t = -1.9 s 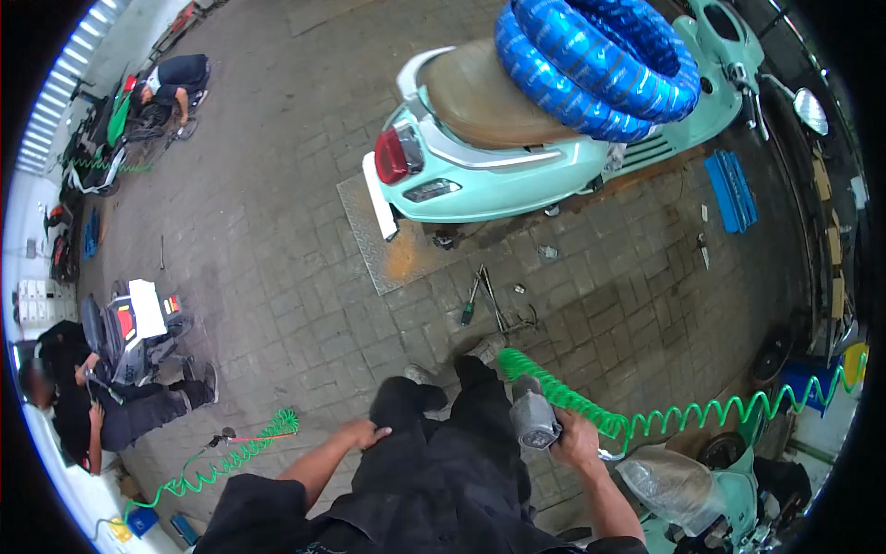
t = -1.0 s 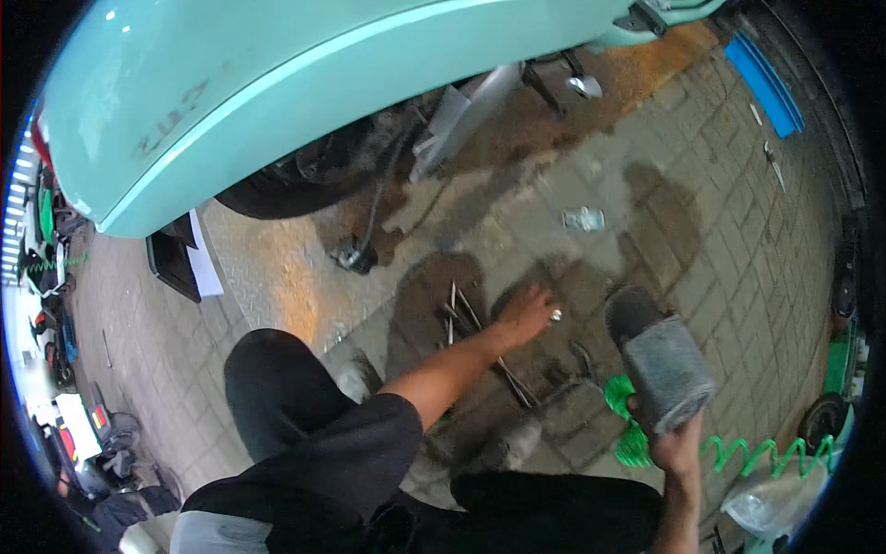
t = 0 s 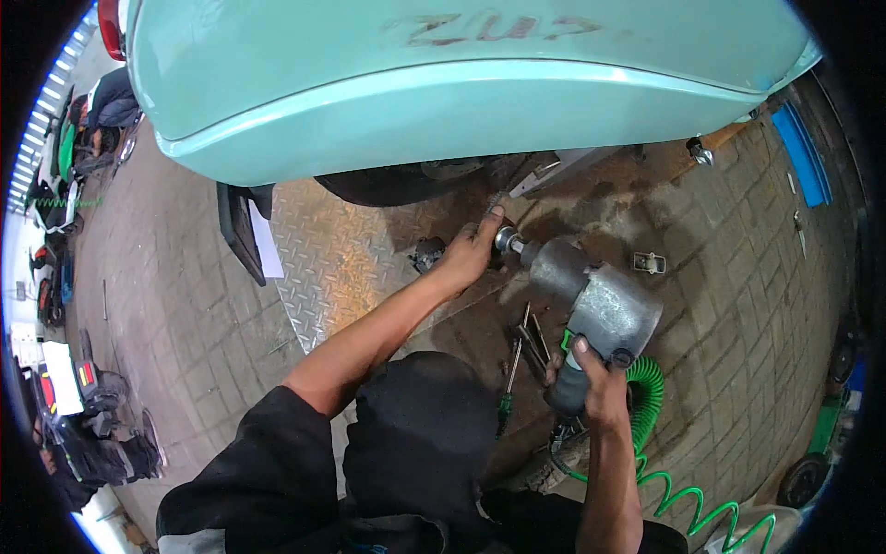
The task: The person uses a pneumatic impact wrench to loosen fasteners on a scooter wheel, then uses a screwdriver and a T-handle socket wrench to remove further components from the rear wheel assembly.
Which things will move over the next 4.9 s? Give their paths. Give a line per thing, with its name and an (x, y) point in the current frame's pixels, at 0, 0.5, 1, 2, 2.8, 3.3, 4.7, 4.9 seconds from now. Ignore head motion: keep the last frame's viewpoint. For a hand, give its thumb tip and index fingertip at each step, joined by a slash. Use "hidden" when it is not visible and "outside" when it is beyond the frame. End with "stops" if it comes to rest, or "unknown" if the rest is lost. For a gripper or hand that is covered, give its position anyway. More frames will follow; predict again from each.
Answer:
pneumatic impact wrench: (599, 307) (578, 316) (557, 276) (543, 270) (542, 270) (542, 273) (621, 337) (647, 348)
green coiled air hose: (642, 402) (630, 403) (593, 390) (575, 382) (577, 393) (576, 393) (570, 400) (566, 394)
chrome socket: (507, 240) (517, 246) (527, 195) hidden (514, 183) (510, 185) (580, 245) (617, 255)
left hand: (498, 208)/(499, 233) (520, 218)/(511, 236) (511, 183)/(526, 192) (504, 182)/(517, 186) unknown
right hand: (574, 343)/(571, 339) (538, 354)/(555, 334) (523, 286)/(521, 282) (514, 278)/(505, 279) (503, 275)/(502, 278) (501, 279)/(498, 282) (592, 358)/(578, 343) (620, 367)/(609, 360)

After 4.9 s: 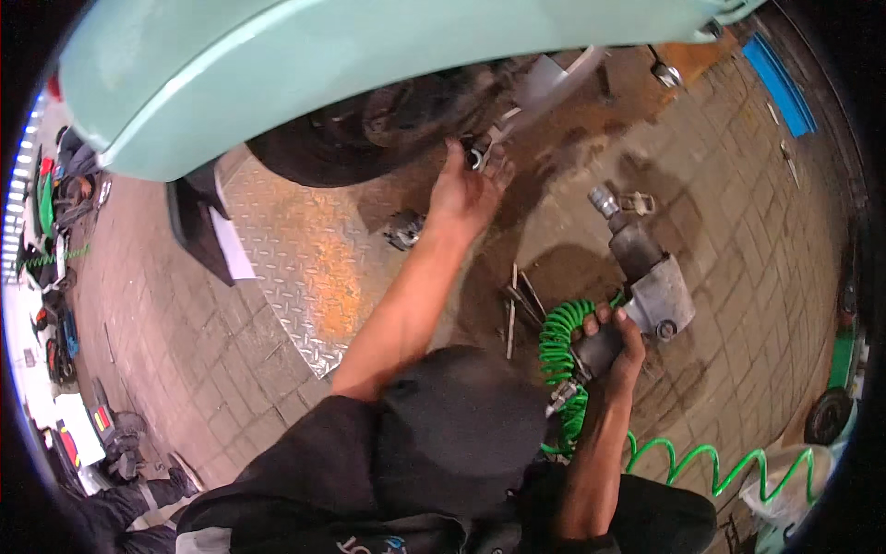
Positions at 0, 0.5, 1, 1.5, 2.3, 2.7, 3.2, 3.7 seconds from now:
pneumatic impact wrench: (648, 291) (680, 312) (669, 366) (669, 358) (660, 349) (663, 348) (664, 334) (672, 338)
green coiled air hose: (568, 353) (597, 352) (593, 376) (589, 376) (589, 374) (590, 375) (593, 372) (598, 375)
chrome socket: (601, 198) (647, 253) (649, 311) (648, 307) (642, 304) stops
shiny T-handle socket wrench: hidden (539, 311) (539, 311) (539, 311) (539, 311) (539, 311) (539, 311) (552, 324)
small metal axle nut: (475, 157) (570, 237) hidden hidden hidden hidden hidden hidden
left hand: (458, 140)/(477, 136) (574, 228)/(584, 226) (623, 210)/(640, 197) (629, 209)/(650, 190) (626, 219)/(643, 200) (618, 228)/(634, 206) (509, 362)/(545, 351) (536, 318)/(546, 316)
right hand: (622, 316)/(609, 310) (652, 325)/(654, 317) (644, 372)/(642, 373) (644, 364)/(643, 365) (630, 359)/(638, 356) (636, 358)/(642, 355) (638, 347)/(646, 344) (646, 349)/(646, 349)

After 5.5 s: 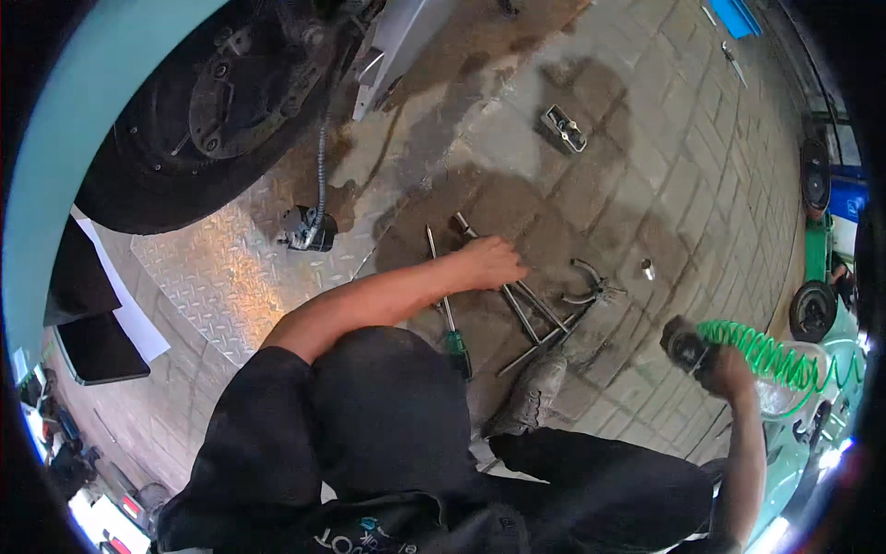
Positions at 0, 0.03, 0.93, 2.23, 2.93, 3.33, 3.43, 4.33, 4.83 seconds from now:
pneumatic impact wrench: (688, 346) (683, 354) (650, 330) (634, 270) outside outside outside hidden hidden
green coiled air hose: (761, 357) (754, 357) (669, 391) (681, 368) hidden hidden hidden hidden hidden
green-handled screwdriver: (451, 325) (451, 325) (457, 348) (494, 340) outside outside (140, 544) hidden hidden
shiny T-handle socket wrench: (526, 291) (525, 290) (445, 333) (473, 306) outside (138, 553) (119, 529) hidden hidden
dark T-handle socket wrench: (519, 314) (518, 314) (454, 359) (478, 338) outside (154, 527) (135, 501) hidden hidden
left hand: (504, 274)/(508, 271) (504, 275)/(507, 271) (433, 333)/(457, 329) (467, 313)/(469, 308) outside outside outside unknown
right hand: (698, 367)/(704, 352) (696, 376)/(703, 361) (667, 358)/(672, 343) (642, 295)/(634, 297) outside unknown

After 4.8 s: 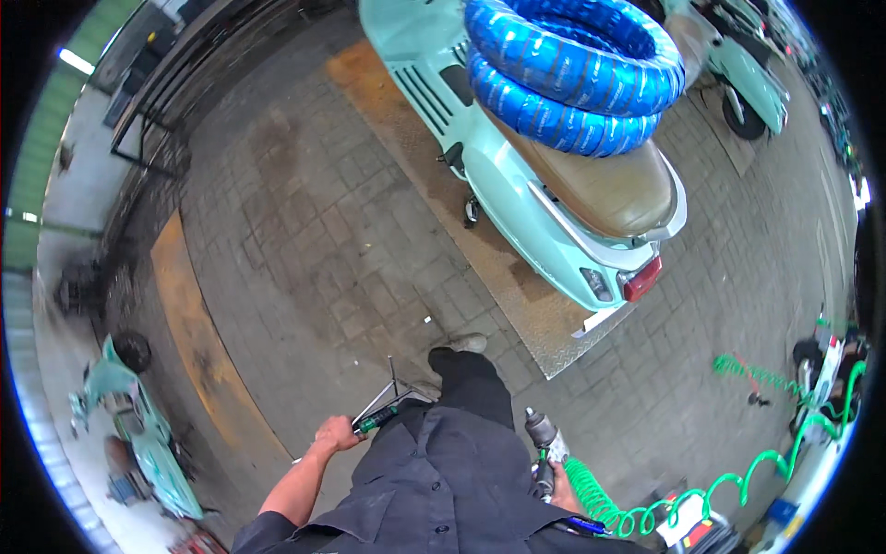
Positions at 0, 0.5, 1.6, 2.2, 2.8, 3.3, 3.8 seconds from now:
pneumatic impact wrench: (545, 440) (513, 454) (522, 322) (505, 354) (507, 344) stops
green coiled air hose: (592, 496) (483, 466) (514, 341) (518, 374) (552, 341) (552, 323) (552, 323)
chrome socket: hidden hidden (503, 320) (479, 319) (488, 306) stops
green-handled screwdriver: (371, 421) (397, 274) hidden (406, 247) (402, 247) (483, 282) (490, 285)
shiny T-handle socket wrench: (374, 402) (416, 263) (414, 232) stops
dark T-handle socket wrench: (388, 407) (426, 272) (436, 241) stops
left hand: (367, 438)/(356, 427) (384, 272)/(379, 264) (507, 309)/(507, 323) (472, 326)/(486, 326) (407, 245)/(395, 240) (472, 292)/(483, 278) (522, 263)/(525, 263)
right hand: (552, 458)/(542, 460) (510, 480)/(494, 474) (507, 340)/(509, 334) (500, 366)/(499, 369) (520, 346)/(531, 343) (476, 291)/(471, 289) (481, 290)/(481, 285)

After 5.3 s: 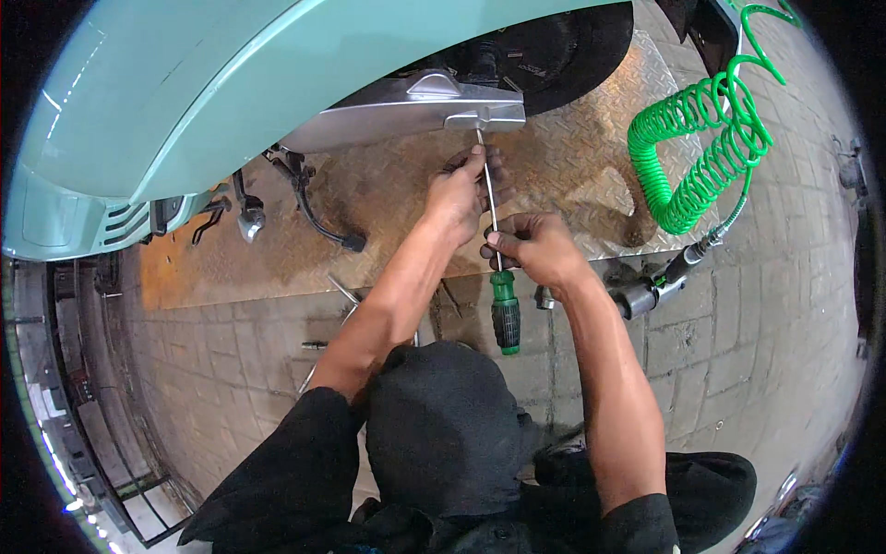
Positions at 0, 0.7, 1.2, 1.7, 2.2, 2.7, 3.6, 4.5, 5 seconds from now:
green-handled screwdriver: (498, 263) (490, 266) (511, 272) (524, 268) (507, 258) (506, 263) (503, 261) (506, 263) (549, 302)
left hand: (482, 148)/(492, 154) (474, 144)/(491, 148) (470, 140)/(486, 136) (472, 143)/(491, 145) (485, 125)/(492, 130) (491, 126)/(495, 136) (500, 154)/(499, 163) (463, 129)/(498, 136) (458, 135)/(478, 142)
right hand: (492, 238)/(492, 243) (490, 237)/(485, 241) (502, 251)/(491, 257) (520, 245)/(499, 254) (507, 223)/(485, 233) (522, 295)/(492, 288) (500, 248)/(514, 250) (500, 239)/(504, 242) (538, 298)/(543, 306)

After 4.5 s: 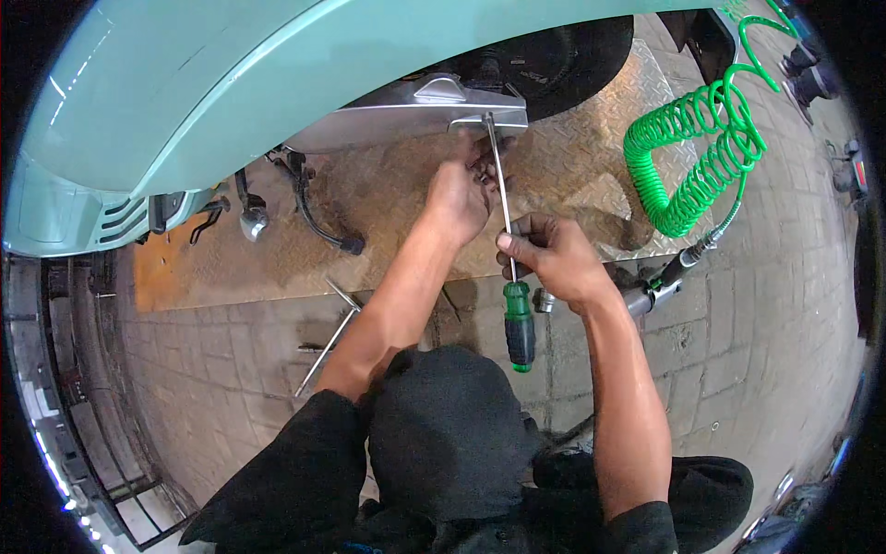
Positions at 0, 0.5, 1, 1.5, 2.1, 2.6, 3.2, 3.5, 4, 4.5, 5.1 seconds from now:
green-handled screwdriver: (511, 266) (550, 304) (575, 304) (556, 315) (543, 305) (551, 299) (514, 299) (513, 300) (515, 302) (510, 300) (479, 241)
shiny T-handle socket wrench: (327, 350) (327, 350) (327, 350) (327, 350) (327, 350) (327, 350) (327, 350) (327, 350) (327, 350) (326, 351) (355, 314)
rectangular metal axle bracket: hidden hidden (521, 177) (400, 225) (396, 235) (397, 238) (401, 227) (394, 233) (387, 232) stops
left hand: (470, 134)/(503, 142) (463, 140)/(482, 148) (538, 191)/(518, 200) (390, 239)/(382, 240) (382, 195)/(383, 194) (364, 206)/(376, 200) (379, 208)/(377, 214) (376, 212)/(375, 210) (319, 239)/(339, 219) (378, 320)/(353, 319) (359, 333)/(357, 320)
right hand: (504, 243)/(508, 246) (541, 301)/(545, 309) (570, 295)/(571, 306) (543, 308)/(545, 315) (537, 303)/(541, 314) (545, 293)/(549, 307) (512, 305)/(517, 292) (518, 306)/(522, 289) (523, 305)/(526, 292) (518, 300)/(522, 283) (469, 288)/(466, 260)

